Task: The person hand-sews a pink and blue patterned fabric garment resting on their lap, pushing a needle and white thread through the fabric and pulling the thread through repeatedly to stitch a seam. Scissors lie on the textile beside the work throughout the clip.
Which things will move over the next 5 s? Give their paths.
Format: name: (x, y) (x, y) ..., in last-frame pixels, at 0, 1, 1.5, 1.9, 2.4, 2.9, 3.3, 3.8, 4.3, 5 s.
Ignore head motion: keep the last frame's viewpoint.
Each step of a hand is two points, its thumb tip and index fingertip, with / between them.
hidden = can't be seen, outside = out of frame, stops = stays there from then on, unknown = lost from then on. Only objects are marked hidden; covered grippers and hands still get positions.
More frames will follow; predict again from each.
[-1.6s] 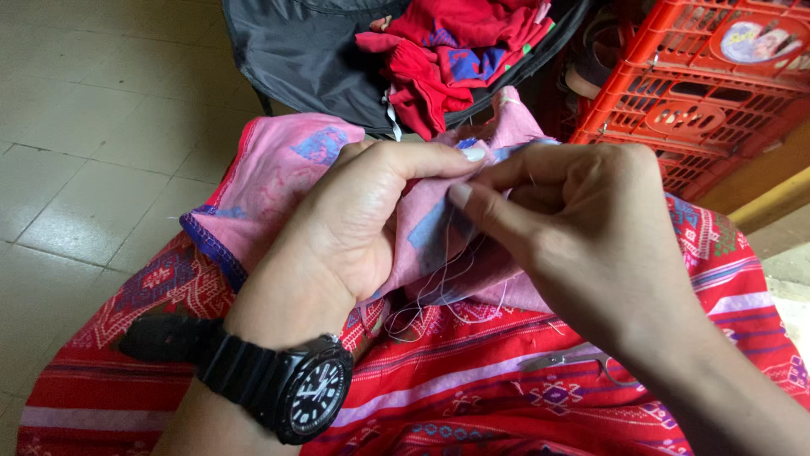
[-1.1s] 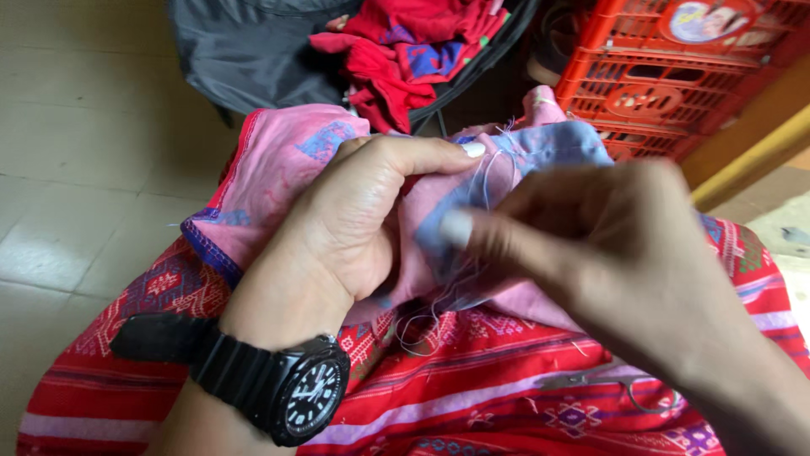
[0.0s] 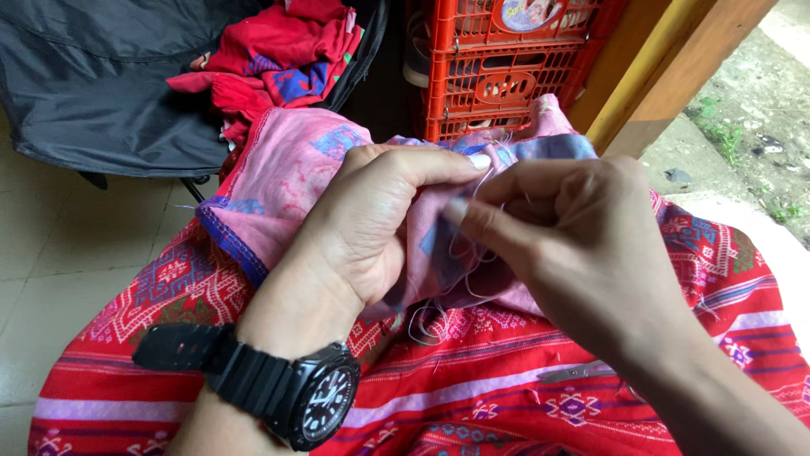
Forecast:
pink and blue patterned garment: (428, 228) (443, 215) (426, 209) (439, 207) (447, 215) (433, 227) (446, 215) stops
sewing needle: hidden hidden hidden hidden hidden hidden hidden (537, 86) (488, 145) (491, 150)
white thread: (456, 272) (422, 286) (418, 302) (411, 303) (409, 288) (415, 314) (401, 364) (458, 298) (464, 302) (468, 300)
left hand: (463, 163)/(478, 167) (466, 161)/(476, 160) (448, 159)/(463, 161) (451, 156)/(463, 159) (451, 147)/(462, 144) (456, 145)/(466, 149) (451, 143)/(465, 140) (434, 136)/(447, 135) (450, 152)/(477, 134) (443, 171)/(449, 175)
right hand: (465, 211)/(466, 223) (424, 309)/(411, 328) (442, 227)/(438, 231) (428, 266)/(422, 278) (418, 423)/(413, 428) (448, 196)/(465, 204) (408, 328)/(398, 332) (554, 114)/(556, 94) (524, 157)/(517, 159) (506, 165)/(511, 159)

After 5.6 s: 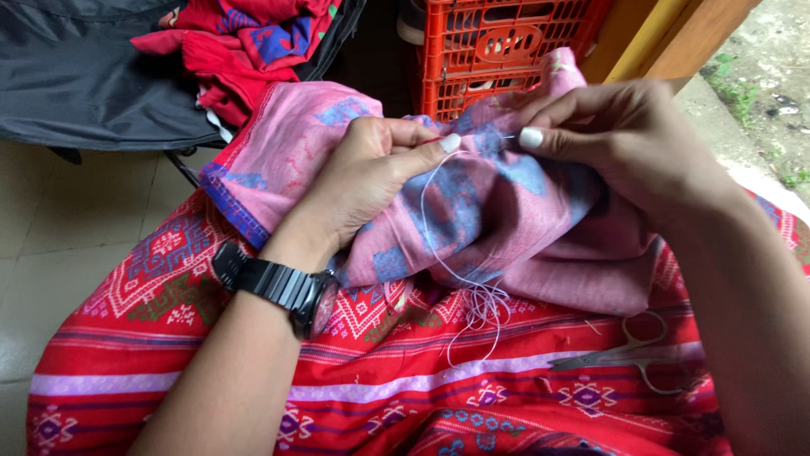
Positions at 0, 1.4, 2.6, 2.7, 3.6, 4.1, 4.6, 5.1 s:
pink and blue patterned garment: (449, 203) (450, 199) (438, 190) (430, 186) (435, 202) (431, 200) (420, 200) (418, 205)
sewing needle: (510, 137) (540, 152) (562, 155) (565, 151) (560, 151) (532, 129) (514, 147) (506, 138)
left hand: (453, 150)/(461, 156) (391, 138)/(394, 62) (276, 185)/(271, 157) (245, 154)/(242, 124) (477, 139)/(482, 135) (471, 147)/(478, 140) (473, 151)/(477, 154) (470, 154)/(475, 150)
right hand: (529, 142)/(522, 135) (570, 158)/(565, 155) (599, 162)/(586, 154) (603, 157)/(593, 147) (589, 159)/(581, 151) (553, 128)/(557, 121) (537, 154)/(535, 150) (528, 143)/(526, 129)

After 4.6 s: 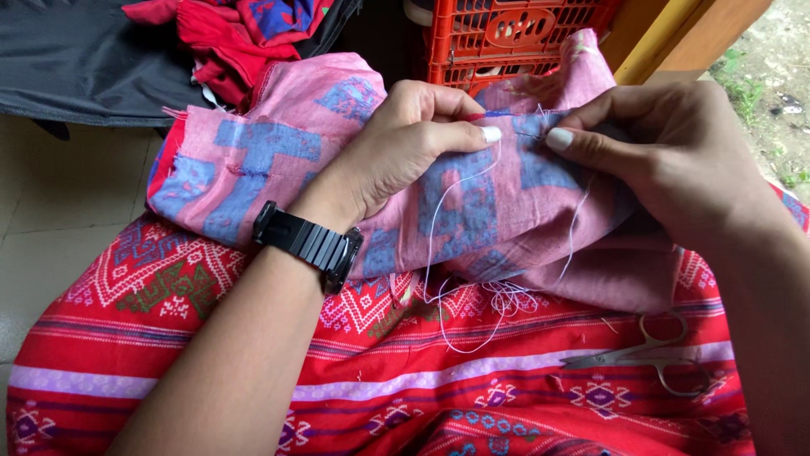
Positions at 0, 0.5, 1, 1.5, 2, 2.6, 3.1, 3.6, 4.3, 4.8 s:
sewing needle: (533, 136) (527, 126) (522, 133) (522, 138) (518, 135) (513, 142) (505, 137) (513, 119) (506, 130) (493, 143)
left hand: (489, 139)/(493, 142) (485, 142)/(490, 138) (483, 140)/(490, 138) (484, 141)/(488, 138) (481, 136)/(487, 131) (481, 139)/(487, 134) (478, 137)/(482, 136) (482, 126)/(500, 117) (473, 128)/(483, 130) (486, 144)/(481, 143)
right hand: (557, 144)/(555, 140) (552, 131)/(549, 116) (553, 141)/(550, 135) (551, 142)/(551, 139) (548, 139)/(544, 129) (545, 146)/(546, 134) (533, 139)/(533, 131) (540, 121)/(536, 120) (541, 136)/(534, 127) (507, 150)/(509, 144)

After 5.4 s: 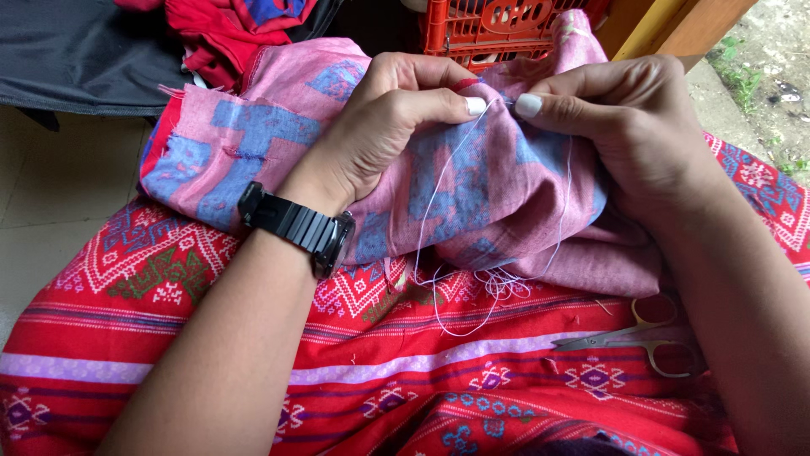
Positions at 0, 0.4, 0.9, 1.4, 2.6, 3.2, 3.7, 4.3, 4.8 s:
sewing needle: (505, 103) (500, 115) (486, 90) hidden hidden hidden hidden hidden hidden
white thread: (489, 279) (488, 278) (492, 283) (494, 284) (426, 259) (448, 252) (440, 251) (443, 248) (438, 198)
left hand: (467, 107)/(489, 101) (477, 121)/(498, 109) (481, 103)/(497, 97) (485, 118)/(512, 111) (444, 81)/(456, 91) (445, 92)/(458, 98) (448, 91)/(456, 98) (448, 107)/(458, 106) (450, 105)/(458, 105)
right hand: (532, 108)/(524, 105) (523, 114)/(518, 115) (525, 116)/(522, 112) (483, 99)/(490, 75) (451, 366)/(426, 381) (431, 179)/(438, 184) (449, 181)/(444, 196) (451, 159)/(451, 170) (436, 302)/(444, 304)

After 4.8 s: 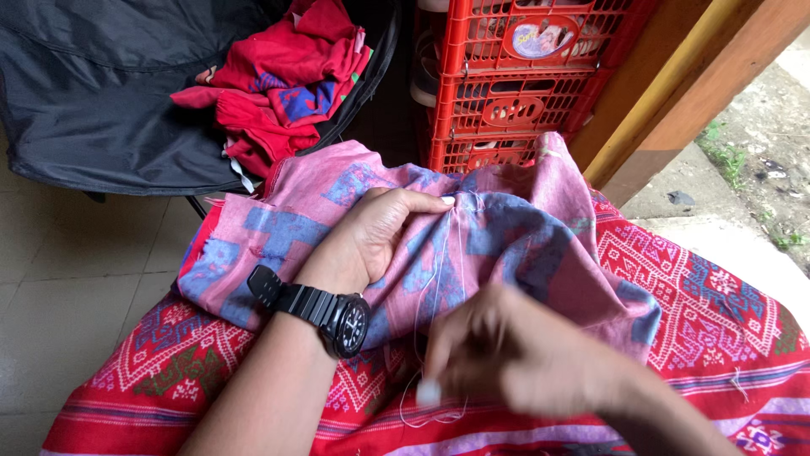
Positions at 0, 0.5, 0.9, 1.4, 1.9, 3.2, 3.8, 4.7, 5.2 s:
pink and blue patterned garment: (424, 253) (420, 250) (417, 255) (418, 258) (414, 258) (410, 267) (418, 260) (418, 255) (408, 252)
white thread: (433, 298) (429, 342) (430, 326) (431, 331) (430, 330) (444, 321) (448, 317) (434, 361) (441, 337)
right hand: (431, 399)/(438, 400) (437, 318)/(450, 328) (433, 271)/(437, 270) (455, 264)/(454, 264) (435, 286)/(437, 288) (427, 256)/(468, 242) (449, 254)/(478, 262) (410, 327)/(449, 336) (415, 273)/(424, 289)

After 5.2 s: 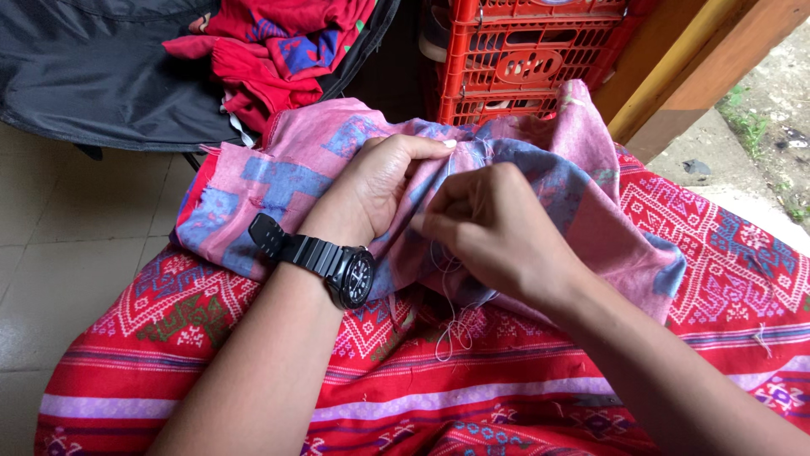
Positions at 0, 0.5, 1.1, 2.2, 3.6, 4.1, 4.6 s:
pink and blue patterned garment: (415, 205) (419, 216) (430, 203) (438, 226) (438, 226) (438, 226) (439, 213)
white thread: (449, 289) (450, 260) (452, 335) (442, 266) (443, 265) (444, 266) (436, 271)
left hand: (449, 148)/(456, 141) (448, 147)/(458, 137) (450, 150)/(455, 148) (494, 160)/(495, 164) (466, 176)/(468, 170) (463, 187)/(455, 170) (456, 168)/(464, 168)
right hand: (423, 222)/(433, 240) (435, 189)/(453, 194) (398, 289)/(415, 297) (498, 179)/(503, 174) (499, 160)/(487, 162) (495, 212)/(485, 205) (518, 164)/(516, 168)

